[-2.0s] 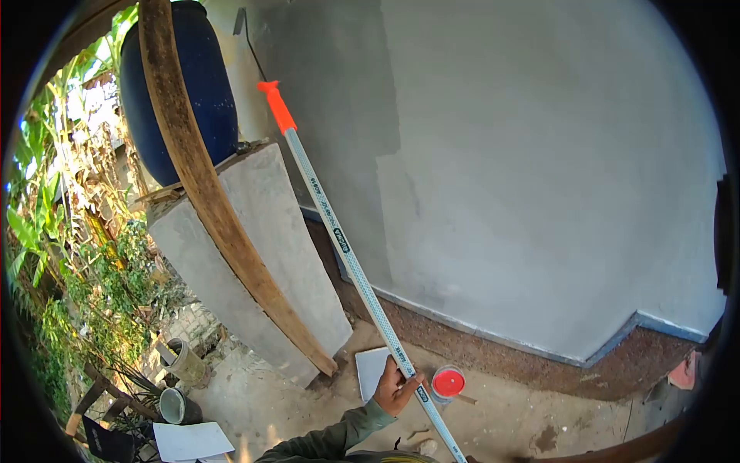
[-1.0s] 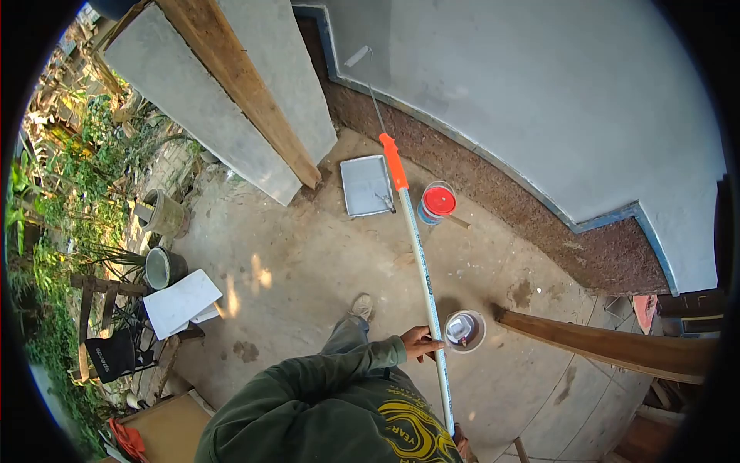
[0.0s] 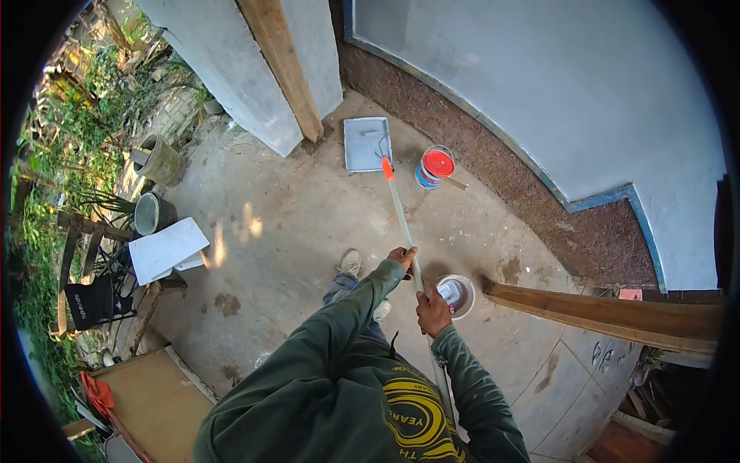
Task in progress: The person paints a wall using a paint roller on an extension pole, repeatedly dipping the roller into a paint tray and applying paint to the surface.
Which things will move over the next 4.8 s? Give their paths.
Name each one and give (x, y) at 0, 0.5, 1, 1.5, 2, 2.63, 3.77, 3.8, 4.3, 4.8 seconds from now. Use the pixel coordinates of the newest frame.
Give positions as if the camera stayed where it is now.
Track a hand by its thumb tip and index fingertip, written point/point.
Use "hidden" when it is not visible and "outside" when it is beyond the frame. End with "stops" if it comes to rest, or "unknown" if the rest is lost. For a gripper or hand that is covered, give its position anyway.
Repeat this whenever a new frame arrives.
paint roller on extension pole: (413, 252) (402, 246) (403, 262) (402, 261) (401, 258) (403, 265) hidden hidden (458, 19) outside
left hand: (416, 246)/(412, 257) (406, 241)/(402, 250) (412, 272)/(406, 280) (412, 269)/(408, 278) (411, 263)/(407, 274) (416, 279)/(412, 289) unknown
right hand: (421, 294)/(423, 278) (410, 279)/(412, 263) (415, 312)/(417, 295) (413, 309)/(416, 293) (413, 305)/(415, 289) (418, 323)/(421, 306) unknown

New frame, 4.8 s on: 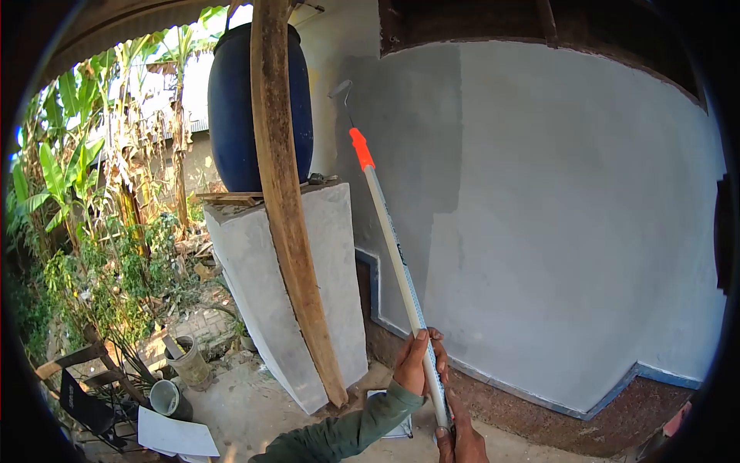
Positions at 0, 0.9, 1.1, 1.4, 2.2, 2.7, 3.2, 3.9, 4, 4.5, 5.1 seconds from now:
paint roller on extension pole: (400, 266) (402, 185) (405, 179) (402, 186) (398, 183) (403, 189) (415, 190) (416, 180) (412, 178) (404, 175) (389, 167)
left hand: (423, 330)/(440, 338) (404, 187)/(389, 178) (402, 174)/(387, 165) (387, 156)/(377, 148) (383, 150)/(380, 144) (391, 150)/(379, 143) (398, 150)/(390, 142) (414, 178)/(408, 170) (410, 175)/(404, 168) (404, 178)/(398, 170) (387, 161)/(381, 153)
right hand: (442, 436)/(455, 406) (427, 249)/(430, 223) (436, 245)/(437, 219) (448, 294)/(441, 280) (420, 229)/(419, 210) (423, 223)/(421, 204) (444, 264)/(441, 245) (436, 240)/(432, 224) (433, 236)/(429, 221) (425, 241)/(422, 225) (405, 215)/(404, 201)

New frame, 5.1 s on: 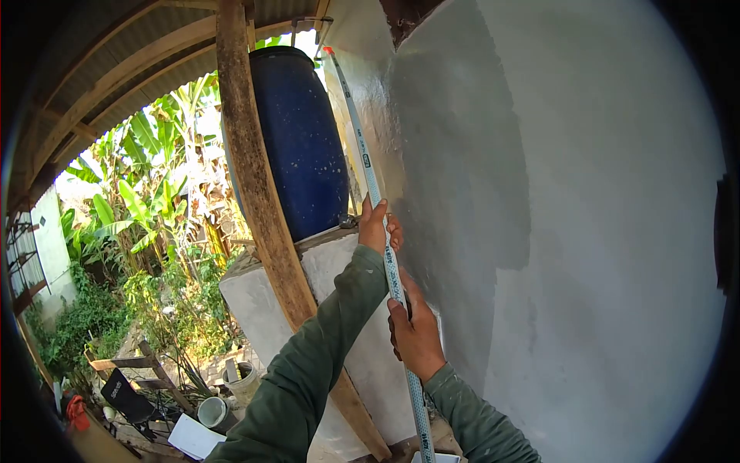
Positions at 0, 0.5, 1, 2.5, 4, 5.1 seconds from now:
paint roller on extension pole: (380, 214) (379, 217) (383, 216) (387, 210) (408, 230) (415, 224)
left hand: (385, 201)/(381, 188) (382, 190)/(380, 180) (380, 178)/(377, 168) (428, 302)/(416, 274) (423, 225)/(407, 206) (441, 252)/(425, 231)
right hand: (394, 305)/(404, 274) (389, 288)/(398, 259) (388, 269)/(396, 242) (435, 420)/(446, 389) (435, 333)/(438, 299) (453, 363)/(459, 329)

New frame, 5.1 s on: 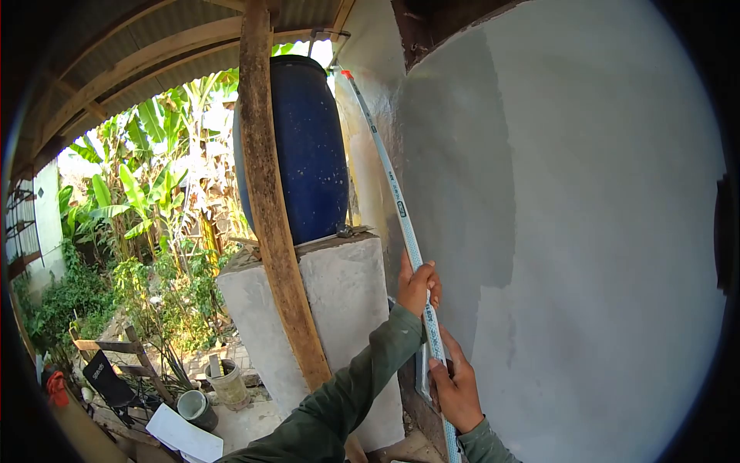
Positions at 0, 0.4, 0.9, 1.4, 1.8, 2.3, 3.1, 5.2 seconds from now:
paint roller on extension pole: (410, 237) (406, 247) (416, 245) (412, 238) (393, 244) (373, 220) (413, 254) hidden
left hand: (431, 264)/(418, 245) (415, 222)/(408, 210) (436, 258)/(422, 236) (458, 363)/(434, 328) (429, 352)/(410, 317) (394, 248)/(382, 227) (439, 302)/(429, 284) unknown
right hand: (435, 362)/(442, 333) (417, 312)/(424, 285) (437, 358)/(445, 327) outside/(462, 435) (421, 445)/(433, 425) (385, 329)/(395, 302) (444, 441)/(456, 410) unknown

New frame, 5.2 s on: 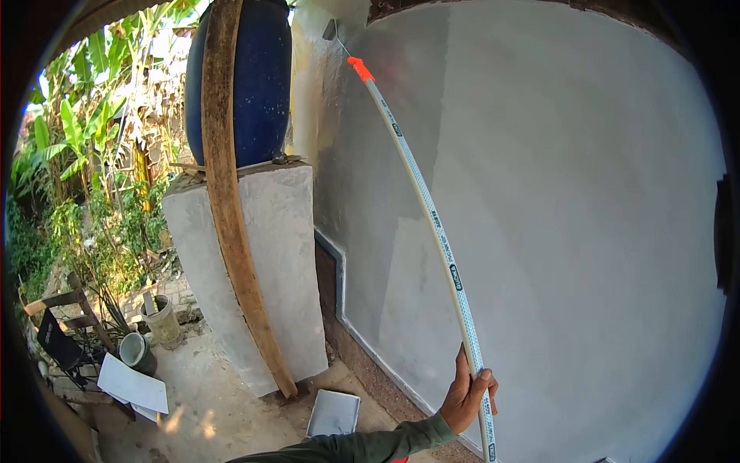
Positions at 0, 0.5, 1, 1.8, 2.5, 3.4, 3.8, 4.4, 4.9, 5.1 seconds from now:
paint roller on extension pole: hidden hidden (479, 214) (389, 173) (384, 169) (381, 163) (376, 159) (359, 121) (378, 142) (370, 125)

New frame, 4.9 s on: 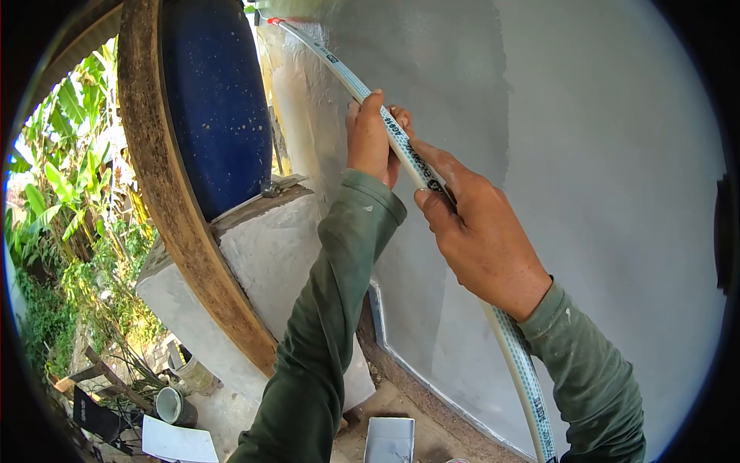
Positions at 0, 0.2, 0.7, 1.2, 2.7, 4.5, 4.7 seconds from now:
paint roller on extension pole: (422, 174) (395, 135) (451, 181) (571, 269) (435, 182) hidden hidden
left hand: (380, 95)/(379, 101) (359, 72)/(361, 78) (405, 95)/(401, 103) (538, 179)/(526, 187) (395, 98)/(392, 106) unknown
right hand: (429, 189)/(421, 143) (400, 147)/(396, 113) (470, 205)/(457, 160) (599, 348)/(597, 286) (453, 214)/(445, 165) unknown

